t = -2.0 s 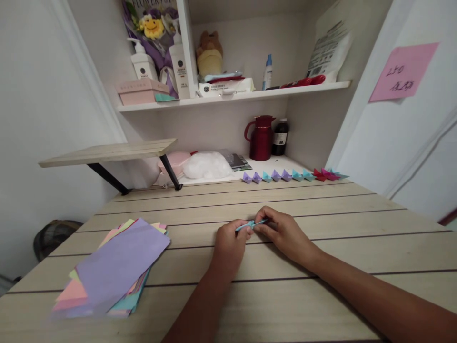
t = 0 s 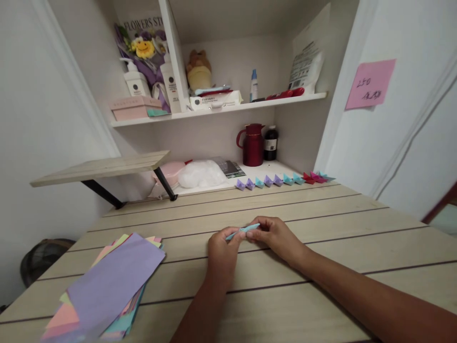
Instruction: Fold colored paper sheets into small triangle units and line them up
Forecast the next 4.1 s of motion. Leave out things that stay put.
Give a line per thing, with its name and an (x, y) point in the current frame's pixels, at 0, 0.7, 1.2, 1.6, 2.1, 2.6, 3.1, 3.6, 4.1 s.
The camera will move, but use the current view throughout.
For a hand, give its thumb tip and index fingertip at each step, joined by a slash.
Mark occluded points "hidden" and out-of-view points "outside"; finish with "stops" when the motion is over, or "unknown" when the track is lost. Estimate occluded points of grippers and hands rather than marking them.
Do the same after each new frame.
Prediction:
left hand: (242, 233)/(246, 234) (241, 230)/(240, 236) (247, 232)/(248, 243) (236, 218)/(245, 232) (250, 233)/(247, 241) (244, 228)/(249, 238) (247, 229)/(248, 237) (237, 230)/(238, 234) (245, 237)/(245, 242)
right hand: (247, 234)/(249, 237) (246, 227)/(252, 236) (246, 235)/(247, 242) (251, 220)/(255, 240) (249, 227)/(247, 243) (249, 222)/(249, 240) (250, 222)/(250, 239) (262, 244)/(257, 241) outside/(420, 322)

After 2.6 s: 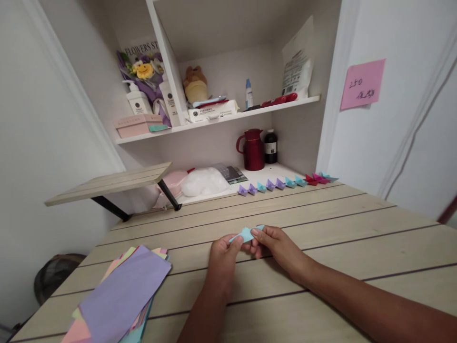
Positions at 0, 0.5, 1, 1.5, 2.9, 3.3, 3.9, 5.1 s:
light blue folded paper unit: (246, 234) (245, 235) (241, 233) (249, 242) (257, 248) (261, 252) (274, 251) (283, 250)
left hand: (247, 236)/(252, 246) (250, 237)/(253, 245) (241, 238)/(242, 242) (249, 245)/(249, 250) (253, 253)/(252, 262) (254, 262)/(253, 243) (256, 255)/(259, 261) (263, 269)/(273, 245)
right hand: (251, 229)/(253, 248) (252, 230)/(254, 247) (265, 252)/(261, 248) outside/(439, 331) unknown

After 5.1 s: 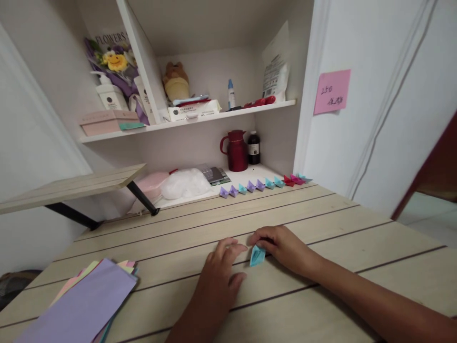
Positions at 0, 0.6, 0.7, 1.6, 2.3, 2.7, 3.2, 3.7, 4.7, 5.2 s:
light blue folded paper unit: (257, 255) (257, 260) (256, 263) (251, 258) (250, 258) (249, 262) (249, 260) (247, 254) (249, 253) (244, 254)
left hand: (237, 276)/(247, 251) (246, 277)/(252, 267) (247, 279)/(250, 269) (243, 271)/(246, 275) (244, 271)/(248, 275) (243, 267)/(247, 272) (242, 265)/(245, 268) (240, 273)/(241, 264) (237, 266)/(239, 248) (234, 265)/(239, 251)
right hand: (260, 243)/(251, 248) (258, 248)/(248, 254) (257, 249)/(248, 256) (258, 246)/(253, 250) (256, 265)/(244, 251) (250, 255)/(245, 263) (250, 256)/(241, 258) (256, 242)/(252, 244) (262, 261)/(258, 246) (253, 267)/(255, 272)

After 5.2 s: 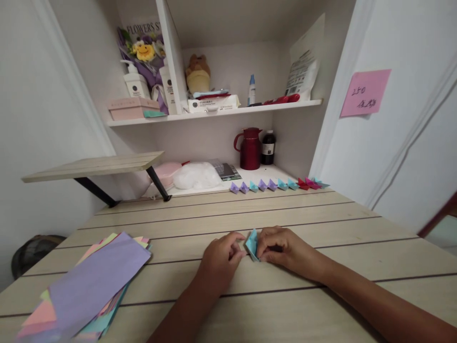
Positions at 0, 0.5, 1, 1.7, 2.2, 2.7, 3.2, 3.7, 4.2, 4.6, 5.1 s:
light blue folded paper unit: (252, 245) (248, 246) (247, 246) (246, 245) (247, 234) (226, 208) (220, 203) (221, 203) (222, 188) stops
left hand: (240, 255)/(245, 242) (245, 258)/(250, 257) (243, 256)/(248, 257) (242, 257)/(247, 257) (223, 232)/(227, 236) (216, 229)/(221, 232) (217, 229)/(222, 234) (218, 230)/(223, 235) (219, 232)/(226, 235) (221, 234)/(228, 237) (222, 235)/(230, 238)
right hand: (260, 258)/(262, 263) (262, 254)/(259, 254) (255, 268)/(257, 258) (253, 258)/(255, 255) (254, 240)/(256, 245) (231, 212)/(229, 216) (233, 211)/(227, 205) (226, 209)/(227, 208) (226, 192)/(228, 194) stops

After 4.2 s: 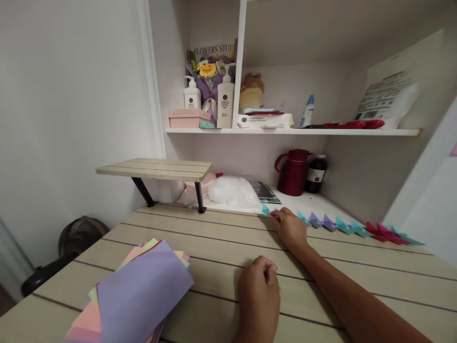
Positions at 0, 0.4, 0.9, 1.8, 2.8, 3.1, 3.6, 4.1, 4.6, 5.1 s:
left hand: (270, 268)/(278, 276) (273, 272)/(281, 279) (274, 274)/(284, 281) (274, 273)/(284, 281) (273, 270)/(281, 280) (273, 271)/(280, 280) (274, 272)/(281, 281) (270, 265)/(275, 274) outside (138, 337)/(147, 286)
right hand: (271, 216)/(271, 218) (270, 216)/(271, 217) (271, 216)/(271, 218) (281, 217)/(279, 222) (280, 229)/(274, 228) (281, 231)/(275, 230) (281, 230)/(272, 224) (291, 286)/(276, 265) outside outside

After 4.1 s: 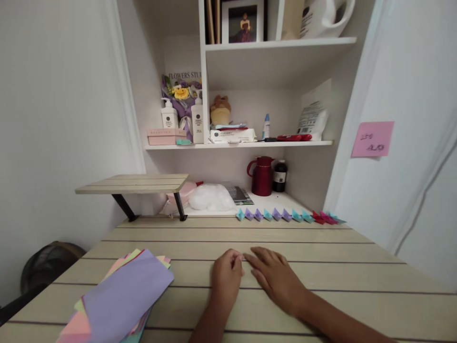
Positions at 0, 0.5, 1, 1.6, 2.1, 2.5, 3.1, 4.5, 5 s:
purple paper sheet: (127, 291) (127, 291) (127, 291) (127, 291) (134, 283) (137, 281) (133, 293) (279, 323) (283, 308)
left hand: (239, 257)/(244, 264) (265, 330)/(269, 316) (126, 331)/(133, 289) (166, 310)/(164, 268) (158, 302)/(161, 275) (151, 283)/(159, 276) (151, 292)/(152, 273) (261, 280)/(260, 273) (251, 269)/(247, 258)
right hand: (255, 270)/(245, 257) outside/(268, 327) (263, 331)/(262, 322) (251, 317)/(265, 331) (257, 320)/(268, 335) (258, 319)/(264, 333) (257, 316)/(263, 329) (293, 310)/(274, 254) (295, 285)/(290, 277)

